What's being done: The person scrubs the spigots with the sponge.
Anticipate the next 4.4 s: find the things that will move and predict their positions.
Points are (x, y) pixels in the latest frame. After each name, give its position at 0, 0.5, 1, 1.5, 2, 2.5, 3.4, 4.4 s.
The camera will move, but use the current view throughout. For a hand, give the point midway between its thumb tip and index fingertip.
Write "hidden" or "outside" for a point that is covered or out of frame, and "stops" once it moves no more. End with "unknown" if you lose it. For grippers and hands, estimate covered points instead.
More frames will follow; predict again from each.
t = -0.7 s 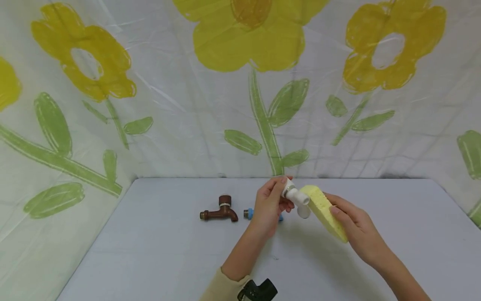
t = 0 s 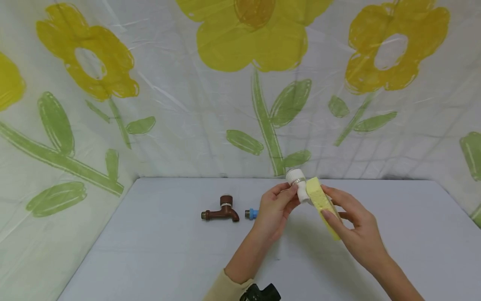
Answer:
white spigot: (300, 187) (316, 202) (317, 203) (318, 204) (321, 207) (321, 200) (320, 200) (305, 219)
yellow sponge: (322, 206) (331, 199) (335, 196) (337, 196) (342, 197) (342, 198) (343, 198) (336, 208)
left hand: (296, 186) (311, 196) (319, 196) (317, 201) (317, 204) (313, 203) (305, 201) (300, 197)
right hand: (320, 199) (330, 194) (333, 194) (336, 193) (344, 189) (345, 192) (347, 196) (340, 202)

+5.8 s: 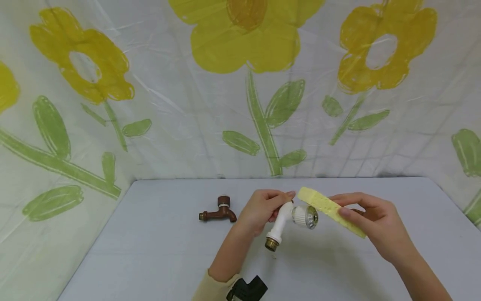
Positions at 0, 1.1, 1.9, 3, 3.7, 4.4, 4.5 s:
white spigot: (286, 215) (284, 215) (303, 209) (310, 206) (317, 217) (334, 216) (334, 217)
yellow sponge: (330, 211) (334, 209) (334, 198) (336, 199) (338, 200) (350, 190) (350, 190)
left hand: (292, 200) (287, 195) (289, 193) (296, 192) (306, 202) (323, 216) (326, 218)
right hand: (334, 210) (334, 221) (335, 197) (338, 199) (338, 192) (352, 183) (351, 183)

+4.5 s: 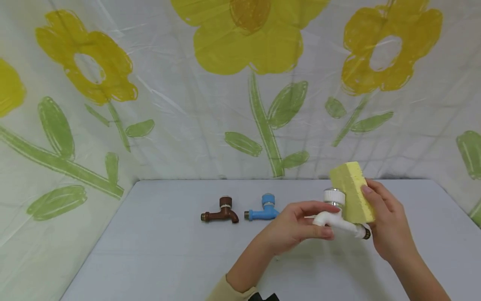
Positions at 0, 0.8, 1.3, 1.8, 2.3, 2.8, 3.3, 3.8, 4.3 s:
white spigot: (337, 220) (322, 210) (329, 210) (326, 211) (326, 210) (304, 220) stops
yellow sponge: (353, 192) (354, 196) (373, 191) (370, 192) (367, 192) (353, 195) (332, 202) (317, 205) (306, 199)
left hand: (328, 220) (321, 209) (336, 217) (325, 222) (323, 219) (305, 211) (276, 206) (262, 212) (263, 216)
right hand: (354, 185) (356, 188) (375, 183) (372, 183) (366, 184) (352, 187) (330, 194) (314, 196) (304, 191)

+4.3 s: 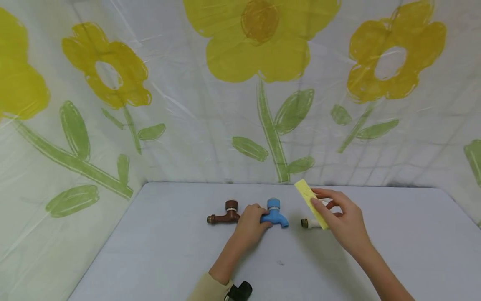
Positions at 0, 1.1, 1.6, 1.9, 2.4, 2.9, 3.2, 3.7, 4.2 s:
blue spigot: (274, 216) (292, 208) (281, 199) (280, 199) (283, 201) (280, 197) (281, 196) (297, 210) (298, 211)
yellow sponge: (311, 203) (310, 200) (306, 205) (306, 211) (313, 212) (309, 207) (310, 206) (318, 198) (318, 194)
left hand: (268, 220) (286, 214) (276, 206) (275, 206) (274, 205) (274, 204) (276, 204) (291, 217) (291, 217)
right hand: (309, 195) (308, 192) (302, 196) (301, 200) (306, 203) (304, 197) (306, 196) (316, 193) (314, 197)

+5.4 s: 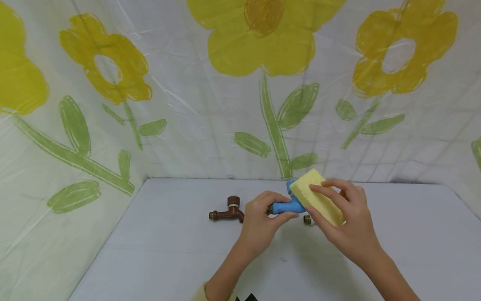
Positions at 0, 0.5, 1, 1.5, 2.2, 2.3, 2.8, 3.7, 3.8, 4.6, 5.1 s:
blue spigot: (294, 204) (293, 202) (294, 205) (297, 202) (299, 199) (299, 198) (299, 196) (302, 196) (302, 195) (297, 204) (296, 204)
left hand: (291, 209) (290, 207) (294, 210) (294, 206) (286, 195) (287, 195) (287, 196) (301, 206) (301, 206) (296, 200) (297, 200)
right hand: (306, 199) (308, 197) (305, 196) (307, 197) (311, 196) (310, 197) (311, 196) (316, 193) stops

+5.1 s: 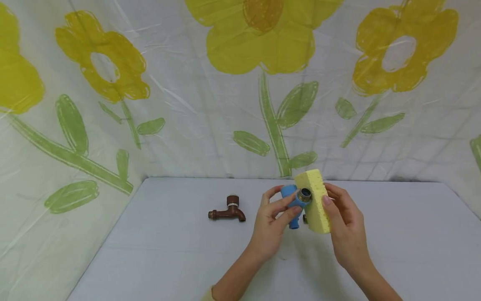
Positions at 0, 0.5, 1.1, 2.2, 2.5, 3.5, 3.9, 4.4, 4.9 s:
blue spigot: (295, 203) (284, 198) (280, 198) (284, 200) (277, 198) (281, 198) (282, 198) (284, 199) (284, 201)
left hand: (296, 199) (293, 199) (292, 200) (288, 198) (290, 200) (270, 184) (270, 186) (275, 189) (278, 189)
right hand: (318, 191) (320, 190) (315, 192) (314, 197) (316, 196) (316, 194) (312, 197) (308, 195) (304, 198)

